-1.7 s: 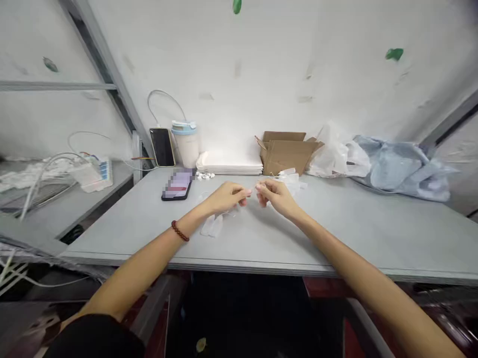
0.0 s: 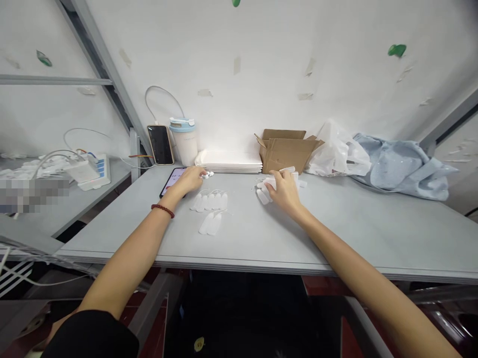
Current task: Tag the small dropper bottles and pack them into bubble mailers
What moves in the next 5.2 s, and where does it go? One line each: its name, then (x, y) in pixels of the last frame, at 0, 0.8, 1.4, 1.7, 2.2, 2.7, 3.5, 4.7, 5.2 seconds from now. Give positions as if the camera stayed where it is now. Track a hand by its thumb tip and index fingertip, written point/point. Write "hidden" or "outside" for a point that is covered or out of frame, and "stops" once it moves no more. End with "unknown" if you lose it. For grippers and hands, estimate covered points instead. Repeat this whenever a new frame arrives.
small translucent dropper bottle: (267, 182) (261, 183) (256, 184) (256, 184) (256, 184) (256, 184) (256, 184) hidden hidden
small translucent dropper bottle: (214, 225) (214, 225) (214, 225) (214, 229) (216, 232) (225, 231) (237, 203) (249, 190) (250, 193)
small white bottle cap: hidden (207, 177) (215, 179) (220, 180) (227, 182) (234, 183) (234, 182) (244, 179) (246, 180)
left hand: (199, 180)/(207, 176) (204, 186)/(210, 185) (225, 185)/(225, 183) (227, 184)/(226, 182) (232, 185)/(229, 182) (237, 185)/(234, 181) (238, 183)/(236, 179) (247, 180)/(248, 181) (246, 181)/(249, 172)
right hand: (268, 183)/(269, 173) (250, 195)/(245, 186) (221, 236)/(213, 222) (220, 237)/(212, 224) (223, 234)/(215, 227) (223, 238)/(226, 228) (241, 213)/(235, 207) (254, 193)/(257, 190) (253, 194)/(254, 192)

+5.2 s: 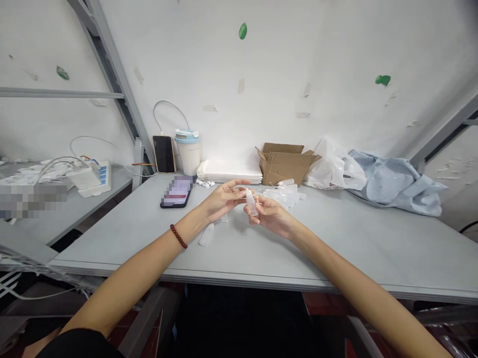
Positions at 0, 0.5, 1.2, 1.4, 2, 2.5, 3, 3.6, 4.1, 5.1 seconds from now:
small white bottle cap: (248, 192) (247, 198) (248, 194) (248, 195) (248, 199) stops
left hand: (248, 193)/(251, 184) (247, 195)/(249, 186) (248, 194)/(249, 191) (250, 198)/(252, 197) (254, 204)/(246, 201) (254, 198)/(247, 210) (255, 201)/(251, 206) (255, 205)/(247, 215) (254, 198)/(244, 212) (251, 200)/(244, 212)
right hand: (255, 206)/(255, 204) (254, 207)/(258, 206) (258, 204)/(262, 203) (259, 202)/(262, 203) (259, 193)/(259, 203) (258, 194)/(255, 199) (259, 192)/(258, 202) (253, 200)/(255, 211) stops

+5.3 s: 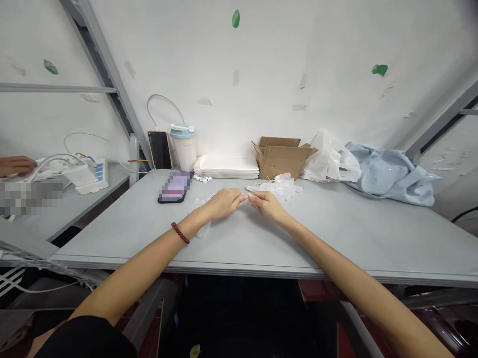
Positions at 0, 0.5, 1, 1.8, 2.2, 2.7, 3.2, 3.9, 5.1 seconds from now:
small translucent dropper bottle: (249, 197) (259, 184) (262, 186) hidden hidden hidden hidden hidden hidden
small translucent dropper bottle: (203, 231) (203, 231) (203, 231) (210, 233) (240, 218) (249, 197) (243, 193) (245, 191) (248, 195)
small white bottle cap: hidden (208, 179) (209, 180) (219, 177) (226, 178) (235, 184) (240, 185) (240, 187) (243, 189)
left hand: (246, 196)/(239, 206) (203, 178)/(209, 176) (206, 184)/(211, 183) (219, 179)/(220, 177) (228, 180)/(228, 180) (238, 185)/(237, 185) (242, 186)/(241, 185) (242, 189)/(242, 186) (248, 190)/(244, 197)
right hand: (247, 194)/(255, 206) (262, 187)/(258, 180) (262, 189)/(258, 180) (206, 242)/(208, 232) (235, 222)/(233, 216) (247, 196)/(242, 197) (249, 203)/(243, 207) (245, 197)/(252, 197) (247, 190)/(253, 194)

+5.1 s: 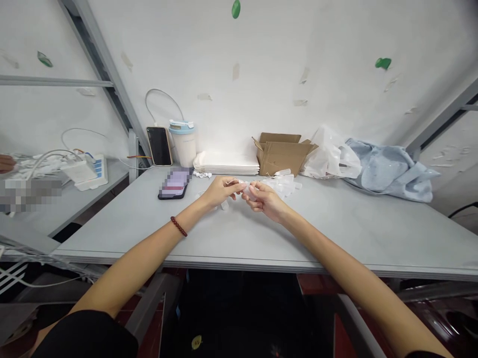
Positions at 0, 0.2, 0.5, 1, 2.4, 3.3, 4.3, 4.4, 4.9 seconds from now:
small translucent dropper bottle: (249, 191) (248, 189) (248, 189) (248, 190) (249, 186) (249, 187) (248, 189) (249, 189) (267, 176)
small white bottle cap: (243, 185) (243, 184) (241, 183) (243, 186) (245, 184) (245, 185) (244, 188) (244, 188) (261, 176)
left hand: (248, 186)/(244, 193) (247, 182)/(242, 190) (245, 185)/(241, 192) (245, 185)/(242, 189) (248, 187)/(243, 188) (247, 186)/(242, 196) (248, 189)/(244, 197) (247, 187)/(244, 193) (200, 177)/(207, 174)
right hand: (248, 186)/(254, 190) (244, 187)/(248, 186) (245, 188)/(247, 192) (247, 185)/(249, 195) (250, 183)/(252, 193) (250, 185)/(251, 196) (250, 184)/(252, 198) (250, 182)/(252, 197) (267, 177)/(267, 175)

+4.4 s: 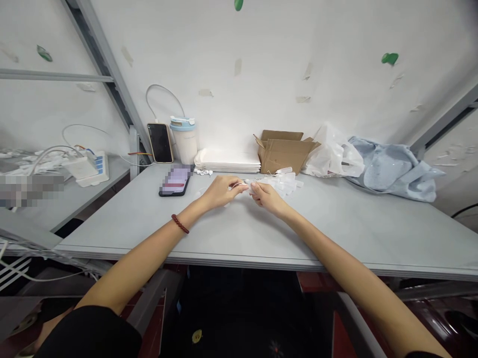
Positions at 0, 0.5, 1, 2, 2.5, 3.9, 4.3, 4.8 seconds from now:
small translucent dropper bottle: (250, 187) (269, 174) stops
small translucent dropper bottle: (225, 200) (225, 200) (225, 200) (235, 201) (242, 196) (242, 190) stops
small white bottle cap: (246, 186) (263, 174) stops
small white bottle cap: hidden hidden (205, 172) (222, 175) (235, 178) (239, 181) stops
left hand: (248, 185)/(245, 191) (201, 174)/(207, 171) (202, 176)/(208, 173) unknown
right hand: (251, 180)/(253, 195) (269, 175)/(268, 173) (237, 193)/(231, 184) (233, 205)/(232, 203) (238, 199)/(235, 199) (240, 193)/(250, 192) stops

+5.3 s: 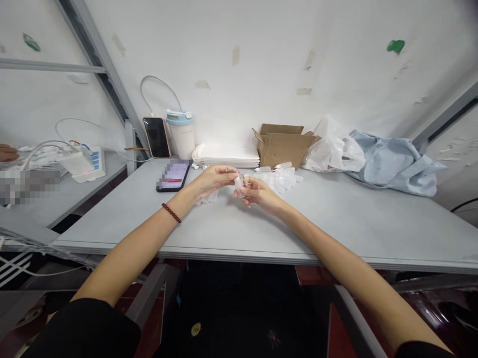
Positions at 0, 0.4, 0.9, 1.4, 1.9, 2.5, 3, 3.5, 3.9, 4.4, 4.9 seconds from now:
left hand: (239, 176)/(241, 176) (240, 179)/(240, 180) (241, 179)/(240, 178) (241, 174)/(238, 179) (242, 174)/(238, 179) (244, 177)/(236, 188) (245, 177)/(238, 186) (244, 176)/(236, 186) (245, 178)/(236, 189) stops
right hand: (239, 187)/(249, 187) (240, 187)/(249, 186) (241, 187)/(249, 185) (241, 185)/(247, 180) (247, 175)/(250, 180) (244, 184)/(243, 181) (247, 178)/(248, 185) (244, 183)/(243, 180) (244, 180)/(246, 190) (249, 176)/(248, 192) (245, 180)/(253, 192)

